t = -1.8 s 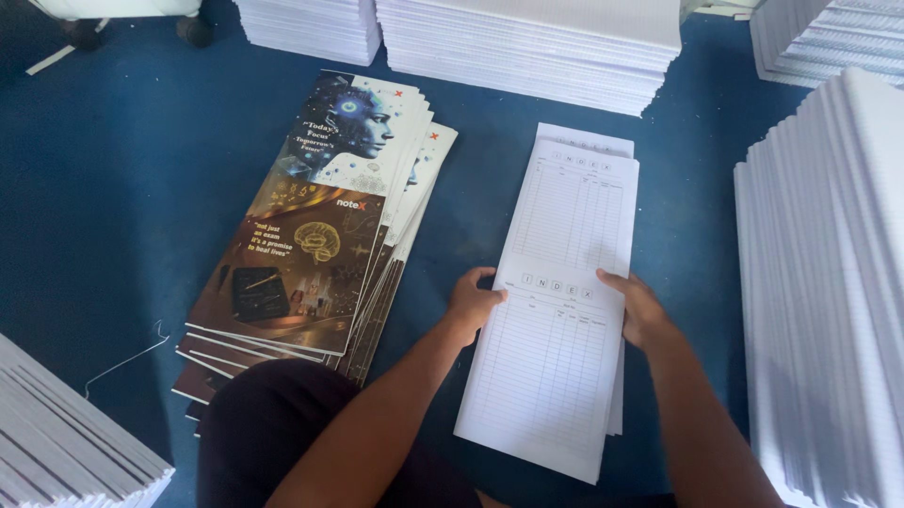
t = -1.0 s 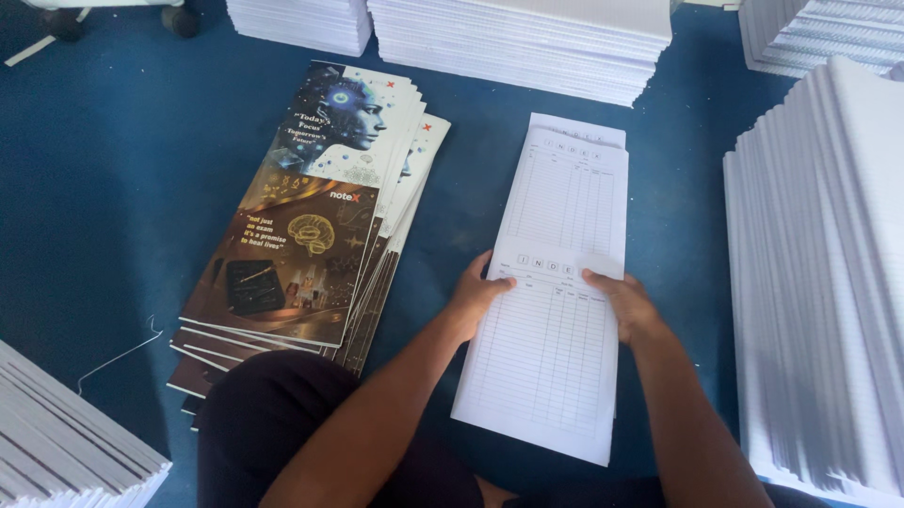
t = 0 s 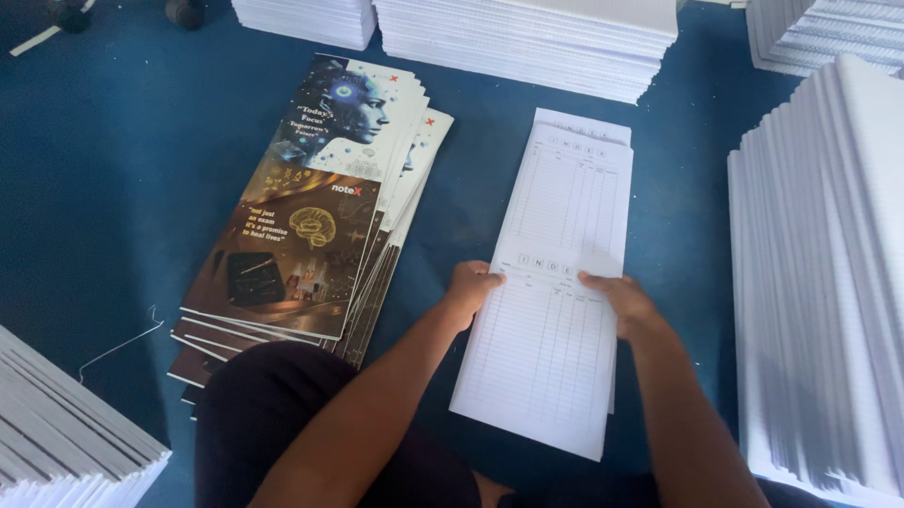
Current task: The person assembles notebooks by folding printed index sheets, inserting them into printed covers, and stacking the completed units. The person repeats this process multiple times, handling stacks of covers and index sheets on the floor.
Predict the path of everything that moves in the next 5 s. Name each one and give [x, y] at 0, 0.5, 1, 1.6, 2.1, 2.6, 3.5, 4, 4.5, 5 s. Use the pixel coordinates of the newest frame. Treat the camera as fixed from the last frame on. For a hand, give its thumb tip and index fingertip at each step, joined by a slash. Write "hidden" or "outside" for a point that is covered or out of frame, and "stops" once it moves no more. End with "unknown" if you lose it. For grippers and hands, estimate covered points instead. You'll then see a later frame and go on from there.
page bundle with printed index sheet: [548, 277] [551, 279] [560, 275] [564, 279] [581, 276] [599, 278] [664, 267] [637, 262] [628, 260] [638, 257]
printed noteX notebook cover: [315, 183] [315, 183] [315, 183] [330, 189] [378, 190] [478, 217] [497, 233] [506, 231] [545, 243] [551, 259]
left hand: [505, 275]/[503, 275] [510, 283]/[500, 276] [468, 243]/[452, 235] [392, 255]/[357, 211] [436, 239]/[424, 229] [519, 277]/[512, 265] [533, 292]/[529, 290] [543, 287]/[540, 286] [582, 309]/[578, 305] [525, 277]/[510, 252]
right hand: [579, 274]/[583, 276] [583, 276]/[589, 267] [591, 273]/[595, 258] [593, 276]/[599, 263] [608, 276]/[618, 266] [630, 276]/[638, 265] [691, 266]/[709, 252] [665, 261]/[679, 247] [627, 266]/[636, 255] [618, 273]/[621, 256]

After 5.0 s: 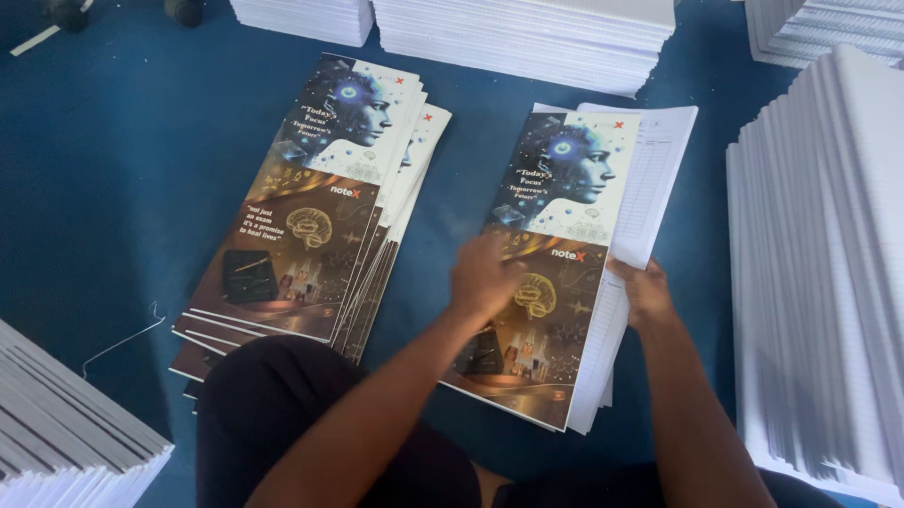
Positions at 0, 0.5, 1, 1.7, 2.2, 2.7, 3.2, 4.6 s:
page bundle with printed index sheet: [631, 247] [632, 231] [654, 181] hidden hidden hidden hidden hidden
printed noteX notebook cover: [545, 248] [542, 247] [565, 242] [567, 237] [569, 237] [571, 234] [577, 232] [568, 232]
left hand: [519, 265]/[504, 242] [479, 236]/[488, 224] [492, 227]/[506, 213] [491, 225]/[505, 208] [494, 225]/[506, 208] [498, 226]/[510, 208] [503, 222]/[514, 206] [512, 235]/[512, 206]
right hand: [611, 262]/[615, 247] [607, 261]/[606, 242] [609, 252]/[608, 241] [609, 252]/[608, 240] [613, 249]/[609, 240] [614, 250]/[616, 245] [628, 252]/[634, 245] [617, 249]/[615, 237]

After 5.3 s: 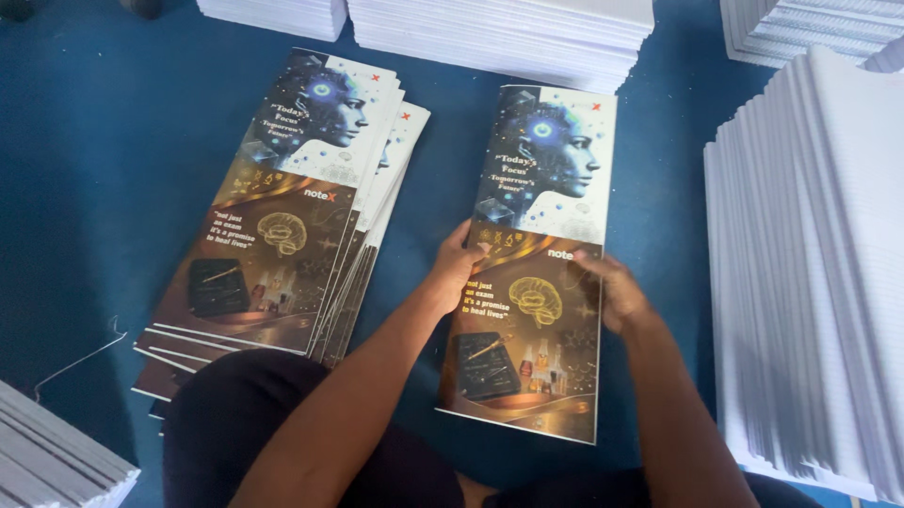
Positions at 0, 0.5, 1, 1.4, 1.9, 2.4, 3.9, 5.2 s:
printed noteX notebook cover: [535, 246] [519, 247] [523, 249] [519, 252] [527, 247] [481, 206] outside outside
left hand: [488, 246]/[489, 220] [478, 241]/[478, 238] [480, 283]/[485, 261] [481, 292]/[475, 268] [487, 281]/[483, 255] [428, 251]/[420, 210] unknown
right hand: [578, 256]/[575, 257] [551, 289]/[551, 284] [558, 279]/[557, 274] [550, 288]/[554, 288] [559, 273]/[559, 268] [530, 237]/[529, 234] outside outside

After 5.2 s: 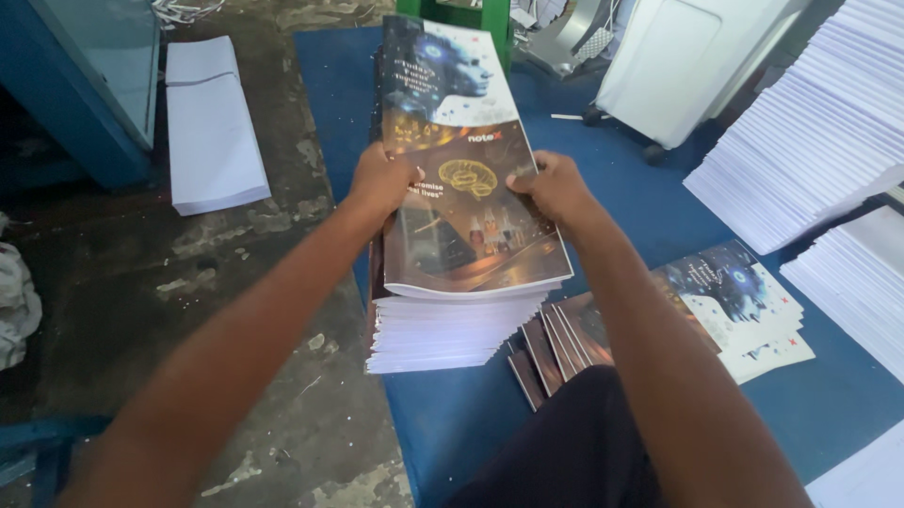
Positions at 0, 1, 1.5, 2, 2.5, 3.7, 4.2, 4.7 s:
printed noteX notebook cover: [459, 145] [454, 154] [451, 159] [444, 157] [457, 155] [518, 154] [518, 154] hidden
folded white index sheet: [869, 477] [869, 477] [869, 477] [869, 477] [869, 477] [869, 477] [869, 477] outside
left hand: [418, 172]/[405, 158] [415, 188]/[387, 168] [413, 193]/[390, 175] [402, 194]/[394, 175] [424, 181]/[418, 145] [879, 401]/[888, 383] [845, 498]/[839, 477] outside
right hand: [509, 180]/[510, 172] [505, 190]/[505, 173] [500, 199]/[509, 176] [499, 201]/[502, 186] [567, 174]/[548, 185] outside/[865, 388] outside outside

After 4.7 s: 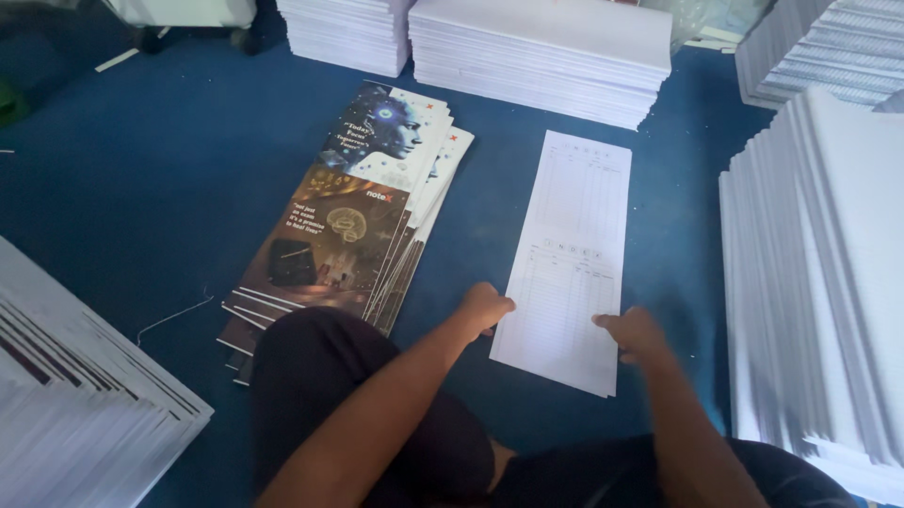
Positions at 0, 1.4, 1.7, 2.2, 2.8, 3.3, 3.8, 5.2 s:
left hand: [514, 304]/[505, 309] [518, 290]/[515, 298] [520, 299]/[511, 304] [508, 305]/[496, 302] [547, 295]/[542, 273] [564, 278]/[564, 253] [542, 281]/[523, 269] [462, 267]/[466, 257]
right hand: [596, 317]/[614, 325] [604, 312]/[607, 322] [609, 312]/[614, 311] [620, 296]/[623, 301] [580, 288]/[602, 304] [560, 295]/[583, 304] [557, 290]/[575, 310] [661, 329]/[678, 334]

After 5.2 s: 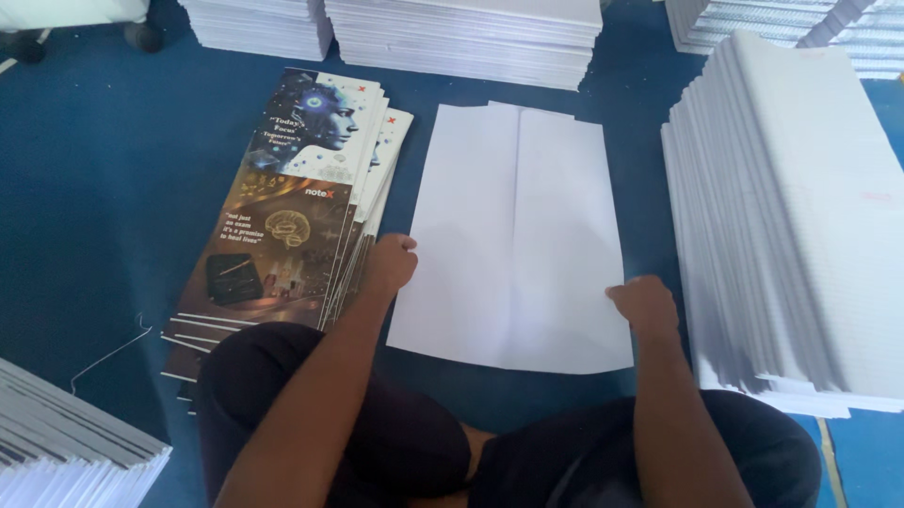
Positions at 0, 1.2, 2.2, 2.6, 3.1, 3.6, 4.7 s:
folded bundle of ruled pages: [828, 195] [828, 195] [852, 198] [854, 197] [856, 196] [844, 198] [829, 215]
right hand: [610, 291]/[627, 293] [801, 202]/[876, 175] [798, 258]/[838, 248] [800, 259]/[839, 250] [801, 259]/[835, 255] [804, 230]/[840, 242] [824, 242]/[834, 267]

